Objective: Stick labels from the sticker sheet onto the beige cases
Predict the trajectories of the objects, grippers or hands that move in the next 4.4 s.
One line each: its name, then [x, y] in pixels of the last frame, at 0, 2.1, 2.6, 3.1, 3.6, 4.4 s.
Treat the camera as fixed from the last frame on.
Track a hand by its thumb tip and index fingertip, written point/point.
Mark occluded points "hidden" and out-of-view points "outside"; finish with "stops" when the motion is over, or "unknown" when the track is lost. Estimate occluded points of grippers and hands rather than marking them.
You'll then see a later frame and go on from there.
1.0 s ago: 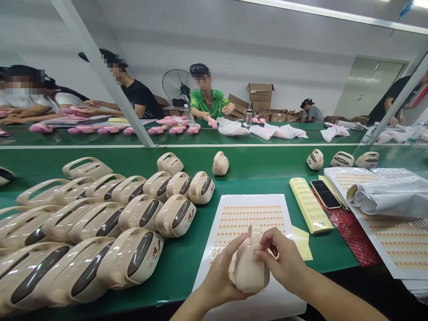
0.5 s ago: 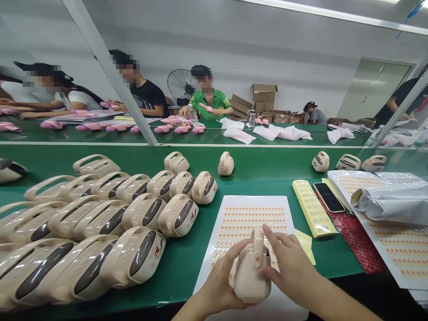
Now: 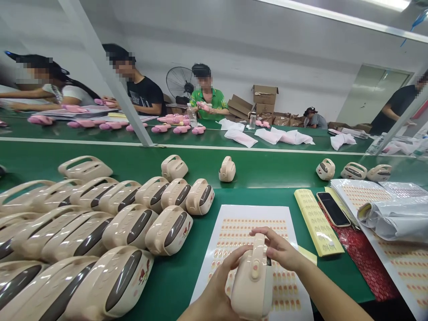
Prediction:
beige case with handle: [253, 281] [298, 177] stops
beige case with handle: [227, 169] [245, 259] [253, 258] [269, 256] [272, 259] [242, 252]
left hand: outside/[245, 249] [211, 252]/[230, 238] [228, 241]/[238, 233] [256, 238]/[253, 224] [261, 240]/[256, 223] [217, 255]/[225, 232]
right hand: [264, 253]/[251, 239] [332, 242]/[331, 248] [333, 242]/[334, 246] [319, 246]/[319, 249] [275, 249]/[279, 254] [320, 247]/[319, 241]

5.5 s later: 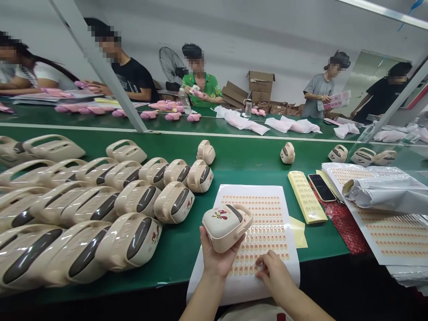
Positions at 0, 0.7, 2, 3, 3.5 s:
beige case with handle: [225, 226] [236, 234] [233, 236] [248, 250] [249, 251]
left hand: [206, 226]/[219, 214] [219, 231]/[237, 222] [223, 235]/[237, 223] [250, 274]/[246, 228] [252, 273]/[248, 228]
right hand: [260, 275]/[256, 269] [251, 232]/[259, 225] [257, 267]/[252, 262] [252, 239]/[256, 242] [254, 237]/[258, 241]

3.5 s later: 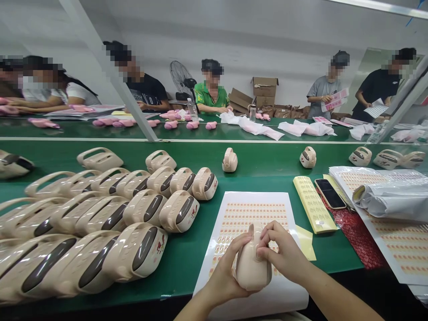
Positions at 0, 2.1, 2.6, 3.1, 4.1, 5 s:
beige case with handle: [253, 262] [282, 157] stops
beige case with handle: [230, 160] [238, 165] hidden hidden [257, 229] [235, 233]
left hand: [257, 288]/[251, 239] [236, 216]/[236, 207] unknown
right hand: [258, 249]/[262, 254] [245, 162]/[244, 166] [313, 220]/[310, 217] [316, 221]/[319, 227] [263, 227]/[267, 233] [328, 211]/[329, 215]

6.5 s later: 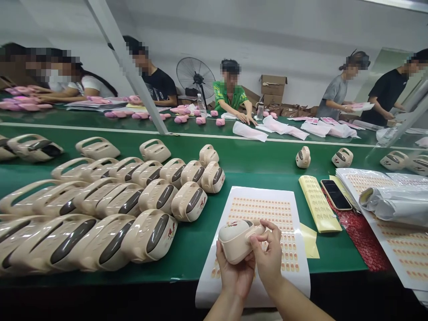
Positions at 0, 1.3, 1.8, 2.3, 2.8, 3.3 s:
beige case with handle: [239, 241] [231, 246] [233, 251] [233, 245] [247, 250] [249, 253]
left hand: [224, 240]/[237, 226] [209, 244]/[227, 238] [220, 241]/[236, 238] [221, 236]/[231, 231] [245, 276]/[233, 232] [250, 275]/[244, 233]
right hand: [254, 237]/[254, 244] [255, 262]/[251, 246] [250, 248]/[240, 239] [255, 247]/[243, 236] [252, 230]/[254, 234] [254, 239]/[258, 242]

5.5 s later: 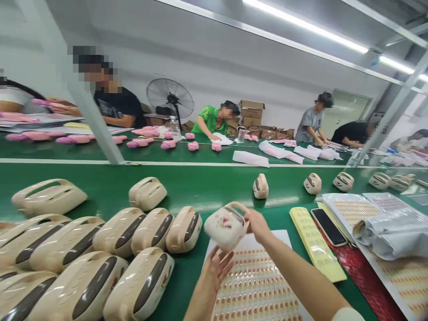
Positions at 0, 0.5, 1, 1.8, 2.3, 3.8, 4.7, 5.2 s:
beige case with handle: [226, 226] [232, 255] [241, 297] [265, 300] [267, 299] outside outside outside
right hand: [241, 207]/[237, 212] [333, 253]/[328, 250] [338, 254]/[334, 257] [270, 287]/[270, 297] [273, 296]/[267, 303] outside [249, 320]/outside outside

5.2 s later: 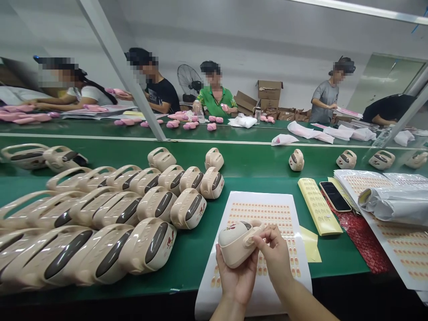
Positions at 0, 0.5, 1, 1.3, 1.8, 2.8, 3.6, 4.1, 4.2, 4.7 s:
beige case with handle: [238, 243] [238, 243] [239, 246] [221, 252] [212, 253] [229, 252] [251, 264] [251, 267] [252, 267] [252, 263]
left hand: [221, 241]/[234, 228] [223, 244]/[234, 232] [225, 246]/[236, 233] [204, 255]/[221, 236] [194, 258]/[209, 238] [217, 245]/[230, 237] [240, 291]/[238, 239] [250, 293]/[241, 239] [253, 293]/[240, 240] [253, 295]/[242, 237]
right hand: [252, 238]/[255, 245] [252, 238]/[255, 245] [254, 237]/[262, 233] [243, 270]/[244, 258] [249, 280]/[242, 281] [249, 251]/[236, 240] [263, 251]/[260, 256] [263, 252]/[259, 258] [262, 253]/[259, 258] [263, 240]/[251, 238]

